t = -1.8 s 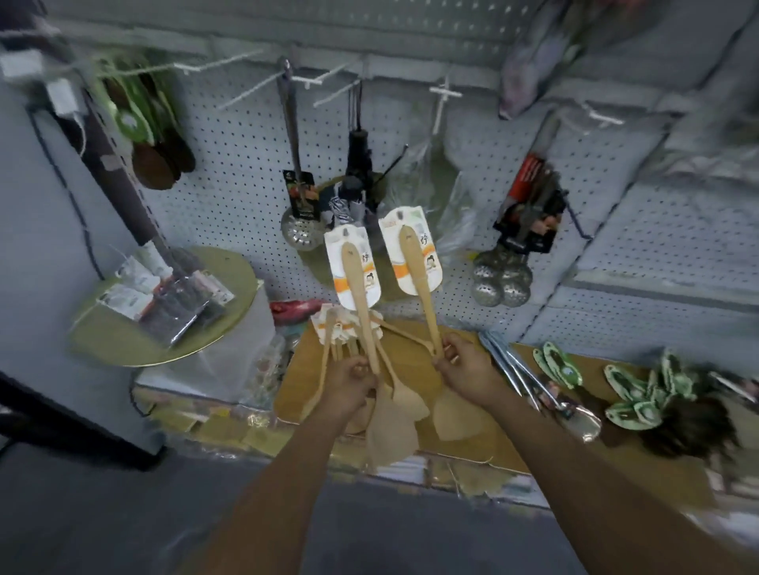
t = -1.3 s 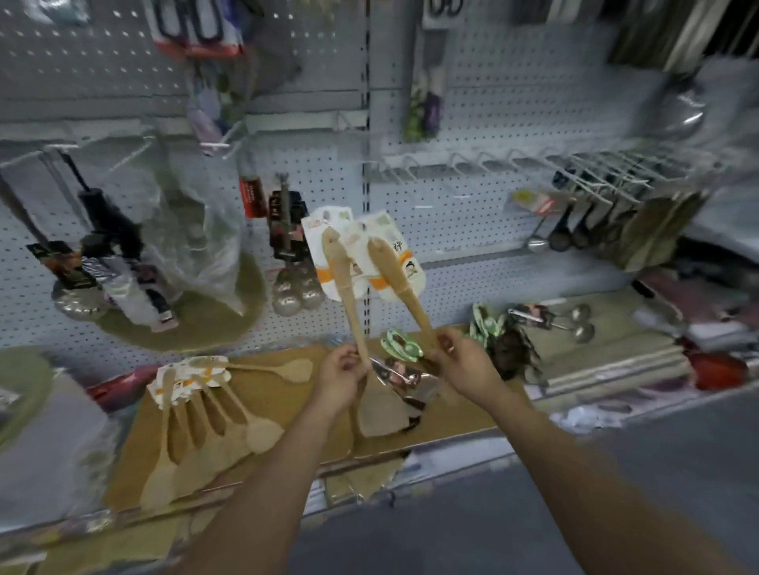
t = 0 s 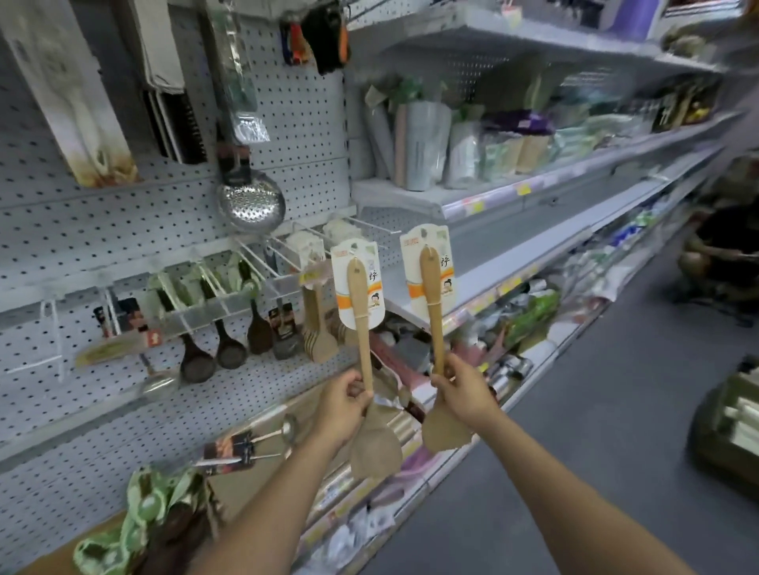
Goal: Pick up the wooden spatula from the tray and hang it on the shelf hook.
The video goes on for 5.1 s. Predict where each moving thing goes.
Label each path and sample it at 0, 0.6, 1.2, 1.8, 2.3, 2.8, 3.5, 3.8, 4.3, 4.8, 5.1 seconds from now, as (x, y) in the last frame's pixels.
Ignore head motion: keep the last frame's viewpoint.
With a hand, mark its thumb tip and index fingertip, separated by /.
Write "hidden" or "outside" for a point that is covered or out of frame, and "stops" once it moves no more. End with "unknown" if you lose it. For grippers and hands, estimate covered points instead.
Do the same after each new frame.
wooden spatula with white card: (365, 356) (383, 360) (367, 351) (342, 320) (320, 301) stops
wooden spatula with white card: (436, 338) (429, 329) (406, 325) (380, 306) (355, 288) stops
left hand: (371, 392)/(370, 388) (393, 387)/(398, 377) (375, 375)/(379, 365) (348, 336)/(356, 331) (340, 346)/(338, 340) (317, 361)/(316, 357) outside outside unknown
right hand: (436, 375)/(441, 378) (441, 348)/(449, 346) (417, 340)/(422, 339) (390, 315)/(390, 317) (382, 326)/(379, 328) (348, 338)/(339, 340) outside outside outside outside outside

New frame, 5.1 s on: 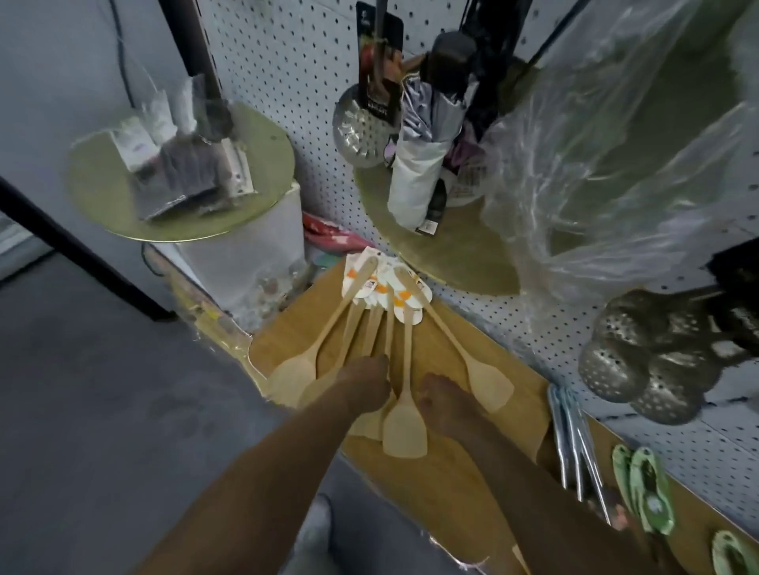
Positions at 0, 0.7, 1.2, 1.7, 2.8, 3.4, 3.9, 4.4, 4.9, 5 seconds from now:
wooden spatula with white card: (388, 353) (361, 361) (335, 426) outside hidden hidden hidden hidden hidden hidden
wooden spatula with white card: (407, 368) (392, 381) (442, 454) outside hidden hidden hidden hidden hidden hidden
left hand: (384, 379)/(379, 370) (358, 374)/(358, 375) (340, 493)/(333, 485) outside unknown
right hand: (418, 394)/(421, 392) (391, 396)/(390, 400) (422, 507)/(435, 486) outside unknown

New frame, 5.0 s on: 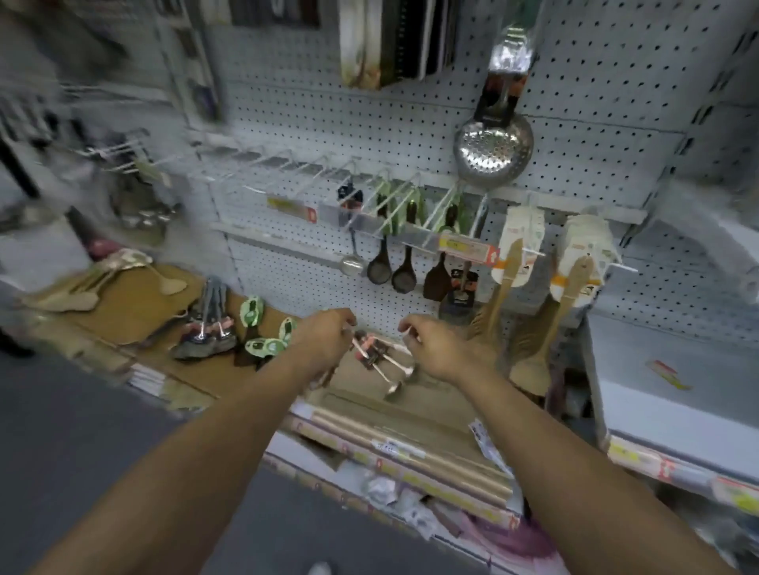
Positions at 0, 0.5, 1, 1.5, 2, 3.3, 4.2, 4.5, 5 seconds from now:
wooden spatula with white card: hidden hidden hidden (92, 282) (92, 282) (54, 257) (32, 231) (144, 211) (374, 276)
wooden spatula with white card: (100, 283) (100, 283) (100, 283) (100, 283) (100, 283) (68, 249) (74, 230) (162, 218) (398, 294)
left hand: (347, 327)/(354, 321) (13, 315)/(27, 310) outside outside/(11, 259) (55, 275)/(62, 274) (54, 262)/(57, 266) (32, 269)/(38, 266) (130, 255)/(132, 249) (343, 316)/(353, 310)
right hand: (405, 334)/(400, 330) (80, 304)/(83, 300) (25, 275)/(31, 275) (48, 251)/(54, 255) (82, 276)/(90, 280) (69, 260)/(72, 260) (67, 269)/(70, 264) (148, 267)/(141, 265) (361, 347)/(356, 344)

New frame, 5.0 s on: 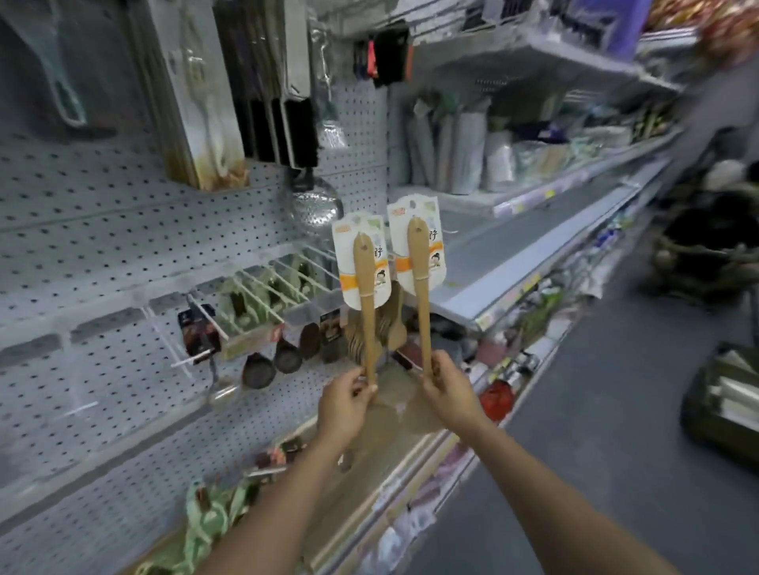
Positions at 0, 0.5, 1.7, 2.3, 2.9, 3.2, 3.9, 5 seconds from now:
wooden spatula with white card: (369, 332) (429, 296) (432, 331) (377, 308) (405, 296) hidden hidden hidden
wooden spatula with white card: (423, 315) (471, 284) (458, 306) (410, 294) (430, 281) hidden hidden hidden
left hand: (375, 384)/(372, 373) (438, 333)/(434, 327) (441, 367)/(441, 358) (392, 355)/(388, 354) (397, 372)/(394, 372) (323, 541)/(307, 532) unknown
right hand: (426, 375)/(428, 374) (474, 326)/(476, 325) (465, 335)/(467, 336) (430, 335)/(426, 335) (417, 344)/(408, 345) (342, 461)/(328, 464) outside unknown

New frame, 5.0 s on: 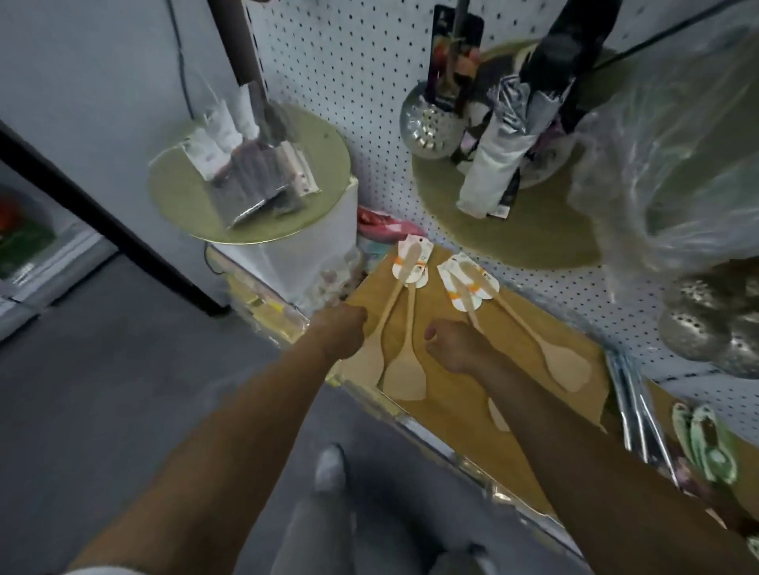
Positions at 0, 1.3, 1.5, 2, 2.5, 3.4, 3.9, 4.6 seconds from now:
wooden spatula with white card: (383, 320) (415, 394) (535, 517) hidden hidden hidden outside outside
wooden spatula with white card: (409, 332) (478, 409) (640, 549) hidden hidden hidden hidden hidden
left hand: (356, 329)/(361, 321) (405, 439)/(407, 426) outside/(525, 572) outside unknown
right hand: (426, 340)/(427, 341) (475, 458)/(478, 450) outside unknown

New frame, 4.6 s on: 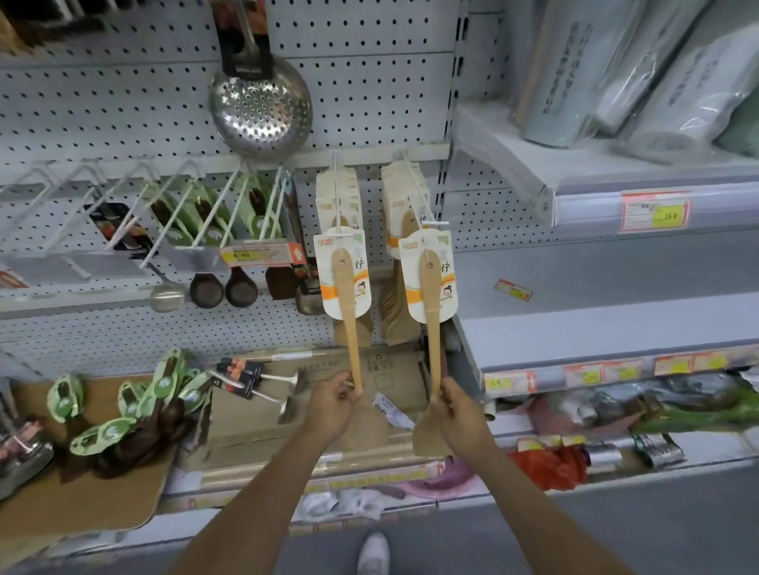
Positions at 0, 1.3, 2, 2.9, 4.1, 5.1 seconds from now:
wooden spatula with white card: (352, 339) (344, 307) hidden hidden hidden hidden
wooden spatula with white card: (434, 341) (410, 300) hidden hidden hidden hidden
left hand: (356, 394)/(363, 390) (295, 376)/(312, 369) outside outside outside outside
right hand: (436, 396)/(435, 402) (367, 370)/(359, 361) outside outside outside outside

